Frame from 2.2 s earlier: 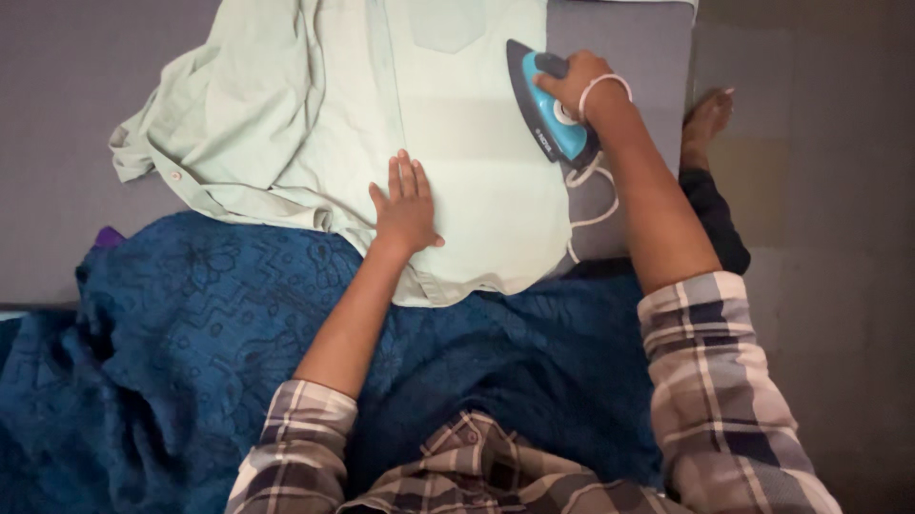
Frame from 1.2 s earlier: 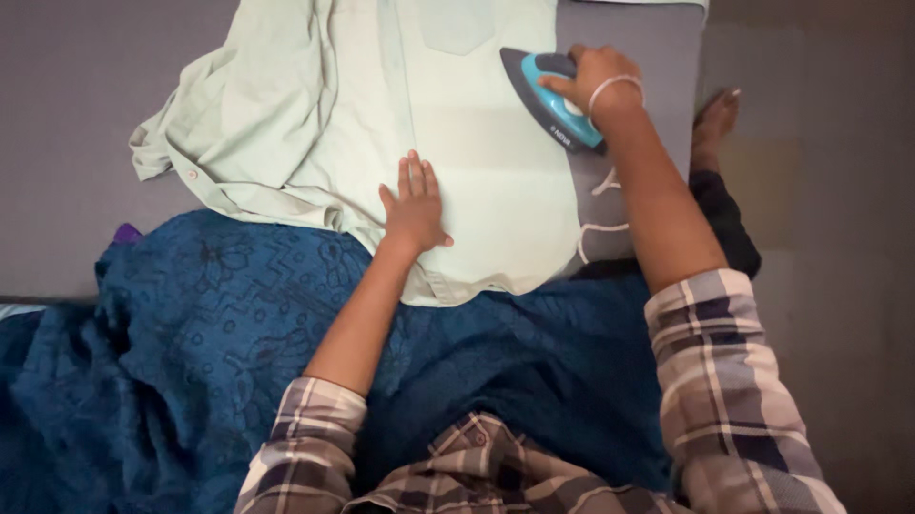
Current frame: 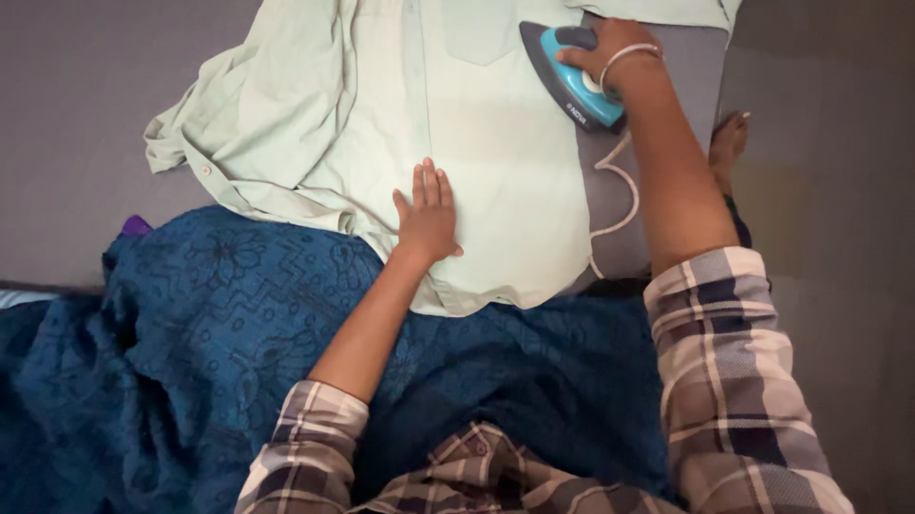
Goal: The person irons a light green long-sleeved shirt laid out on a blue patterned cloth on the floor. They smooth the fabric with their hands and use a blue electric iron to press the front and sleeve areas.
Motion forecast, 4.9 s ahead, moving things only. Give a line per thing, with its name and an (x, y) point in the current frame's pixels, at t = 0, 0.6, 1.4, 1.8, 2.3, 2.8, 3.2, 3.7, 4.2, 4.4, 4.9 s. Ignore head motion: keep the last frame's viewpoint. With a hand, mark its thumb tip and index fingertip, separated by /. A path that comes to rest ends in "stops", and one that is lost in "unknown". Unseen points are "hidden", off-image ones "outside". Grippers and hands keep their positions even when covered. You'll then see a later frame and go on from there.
blue electric iron: (572, 77) (545, 144) (541, 79) (546, 46) (545, 77) (535, 112) (511, 79) (504, 39) (509, 42) (498, 56) (480, 106)
right hand: (559, 59)/(595, 40) (545, 166)/(559, 120) (528, 65)/(560, 37) (533, 19)/(571, 16) (528, 63)/(562, 33) (525, 112)/(544, 73) (498, 72)/(525, 36) (489, 20)/(526, 9) (479, 6)/(506, 9) (473, 21)/(503, 16) (459, 87)/(493, 75)

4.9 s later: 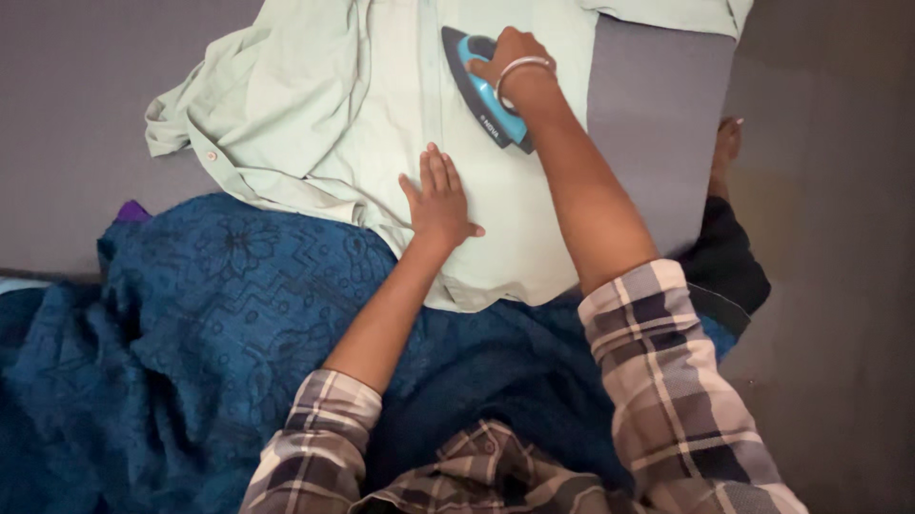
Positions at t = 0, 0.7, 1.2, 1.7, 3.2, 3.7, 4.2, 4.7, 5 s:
blue electric iron: (489, 89) (482, 155) (483, 188) (486, 221) (484, 226) (471, 180) (462, 134) (455, 84) (453, 58)
left hand: (482, 236)/(441, 155) (448, 257)/(439, 167) (451, 258)/(439, 172) (451, 260)/(440, 176) (456, 254)/(440, 172) (450, 252)/(433, 170) (440, 252)/(427, 166) (431, 206)/(425, 163) (434, 210)/(429, 164)
right hand: (468, 67)/(504, 57) (462, 137)/(490, 128) (465, 172)/(490, 168) (467, 210)/(492, 205) (470, 218)/(497, 215) (455, 164)/(478, 168) (442, 110)/(469, 114) (438, 54)/(463, 62) (438, 24)/(460, 31)

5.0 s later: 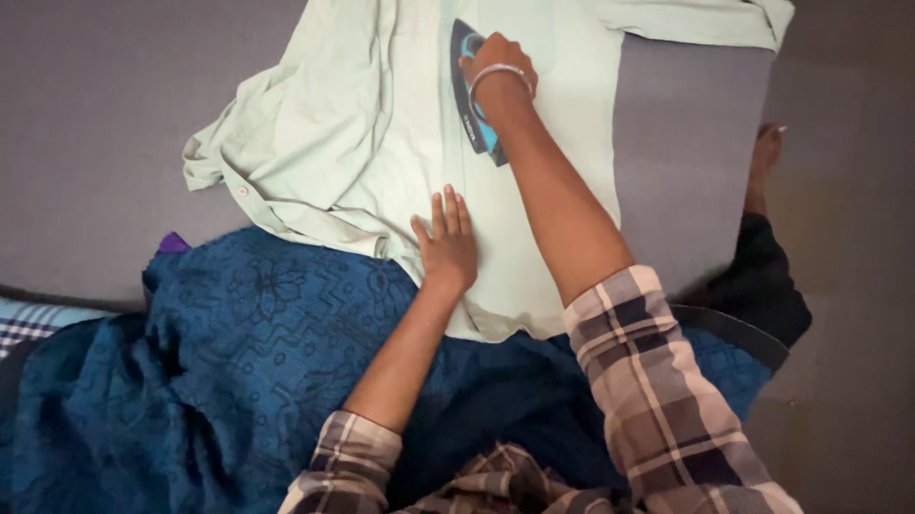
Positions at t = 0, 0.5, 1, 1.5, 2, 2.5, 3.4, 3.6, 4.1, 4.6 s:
blue electric iron: (479, 93) (480, 80) (477, 140) (490, 190) (497, 228) (501, 261) (506, 206) (507, 191) (519, 156) (543, 140)
left hand: (460, 243)/(455, 197) (462, 236)/(454, 194) (460, 274)/(448, 194) (464, 280)/(453, 197) (464, 281)/(454, 198) (464, 282)/(451, 199) (467, 282)/(448, 199) (464, 281)/(446, 199) stops
right hand: (463, 61)/(486, 65) (462, 48)/(489, 48) (460, 115)/(485, 114) (470, 171)/(494, 169) (477, 213)/(501, 213) (481, 255)/(510, 250) (485, 188)/(514, 188) (488, 172)/(517, 174) (503, 132)/(535, 133) (528, 113)/(556, 127)

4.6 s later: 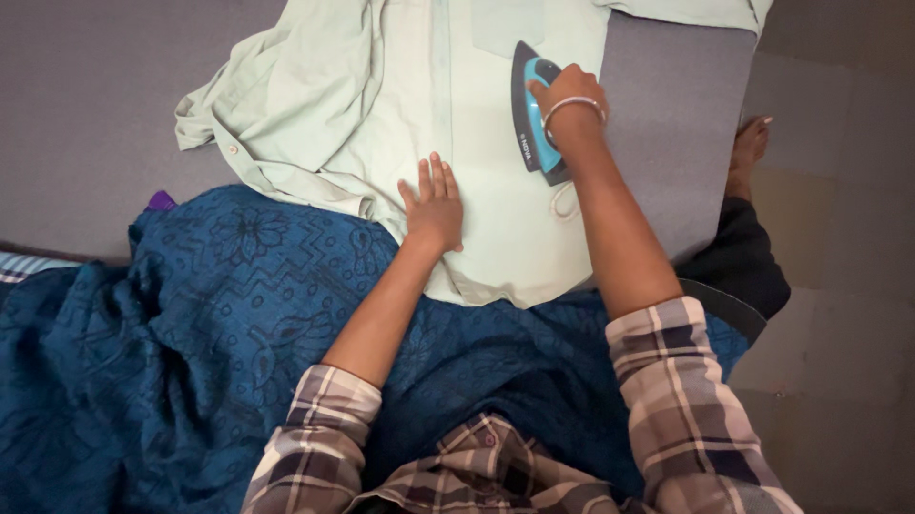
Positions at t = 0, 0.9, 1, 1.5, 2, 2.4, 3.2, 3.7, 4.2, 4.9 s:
blue electric iron: (543, 113) (596, 93) (599, 96) (603, 145) (610, 192) (609, 213) (615, 244) (565, 188) (528, 197) (527, 263)
left hand: (458, 251)/(441, 165) (460, 250)/(442, 163) (460, 250)/(443, 163) (459, 250)/(443, 164) (462, 255)/(445, 170) (464, 257)/(446, 172) (465, 256)/(448, 173) (465, 256)/(448, 172) (455, 249)/(454, 174) (471, 227)/(455, 173)
right hand: (529, 84)/(556, 100) (589, 62)/(627, 63) (592, 65)/(628, 65) (594, 122)/(630, 118) (598, 182)/(629, 167) (600, 216)/(626, 193) (627, 268)/(644, 240) (547, 186)/(589, 180) (505, 193)/(543, 185) (507, 271)/(547, 265)

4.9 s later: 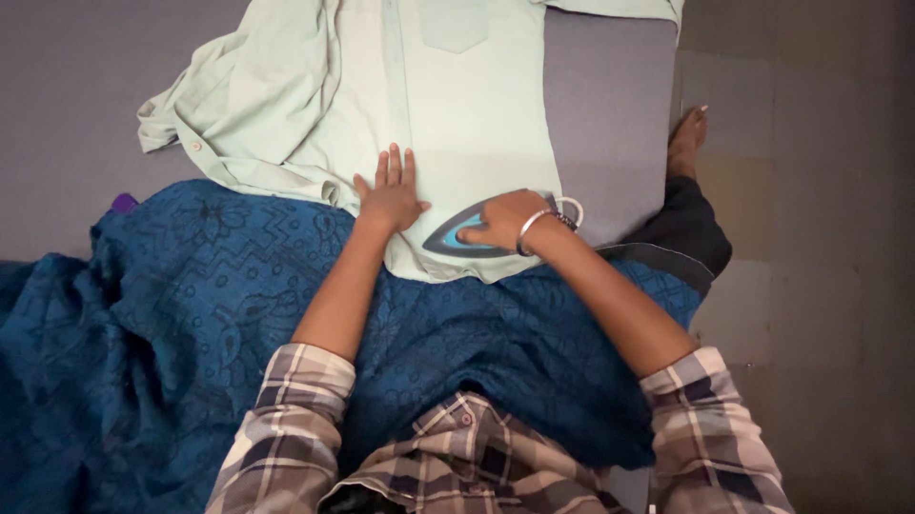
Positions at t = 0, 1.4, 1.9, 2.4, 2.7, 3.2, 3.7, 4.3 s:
blue electric iron: (479, 231) (493, 243) (532, 229) (561, 167) (512, 184) (506, 138) (495, 144) (512, 116)
right hand: (459, 239)/(499, 233) (476, 250)/(515, 247) (519, 235)/(557, 232) (553, 176)/(594, 164) (503, 195)/(526, 169) (494, 127)/(526, 115) (482, 134)/(510, 118) (515, 82)/(522, 101)

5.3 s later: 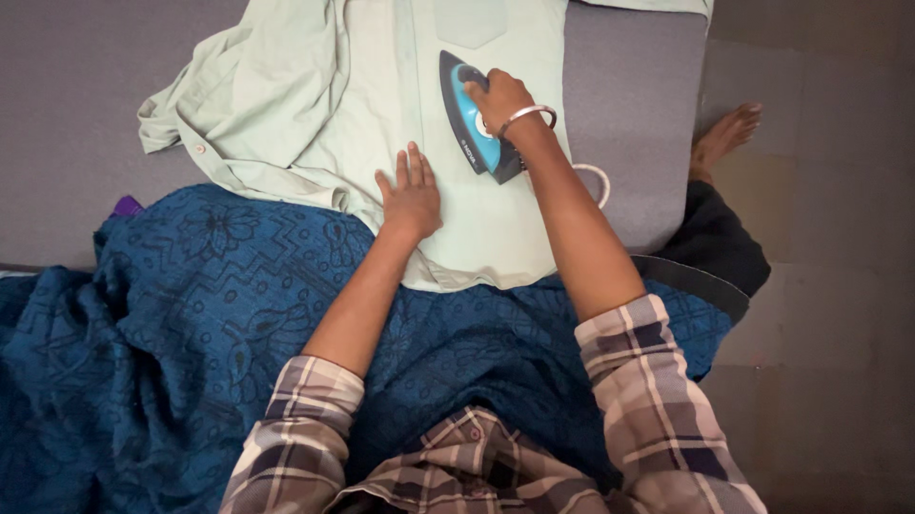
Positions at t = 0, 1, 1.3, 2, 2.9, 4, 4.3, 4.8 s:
blue electric iron: (479, 117) (478, 130) (465, 110) (516, 147) (518, 171) (503, 223) (474, 191) (471, 195)
left hand: (432, 219)/(418, 157) (434, 220)/(419, 156) (441, 226)/(421, 157) (440, 226)/(422, 160) (444, 226)/(425, 159) (519, 212)/(484, 190) (482, 177)/(465, 161) (476, 188)/(459, 172)
right hand: (468, 84)/(487, 99) (468, 102)/(489, 115) (452, 75)/(475, 84) (511, 119)/(533, 126) (511, 145)/(532, 145) (549, 204)/(549, 201) (573, 223)/(562, 209) (518, 289)/(535, 290)

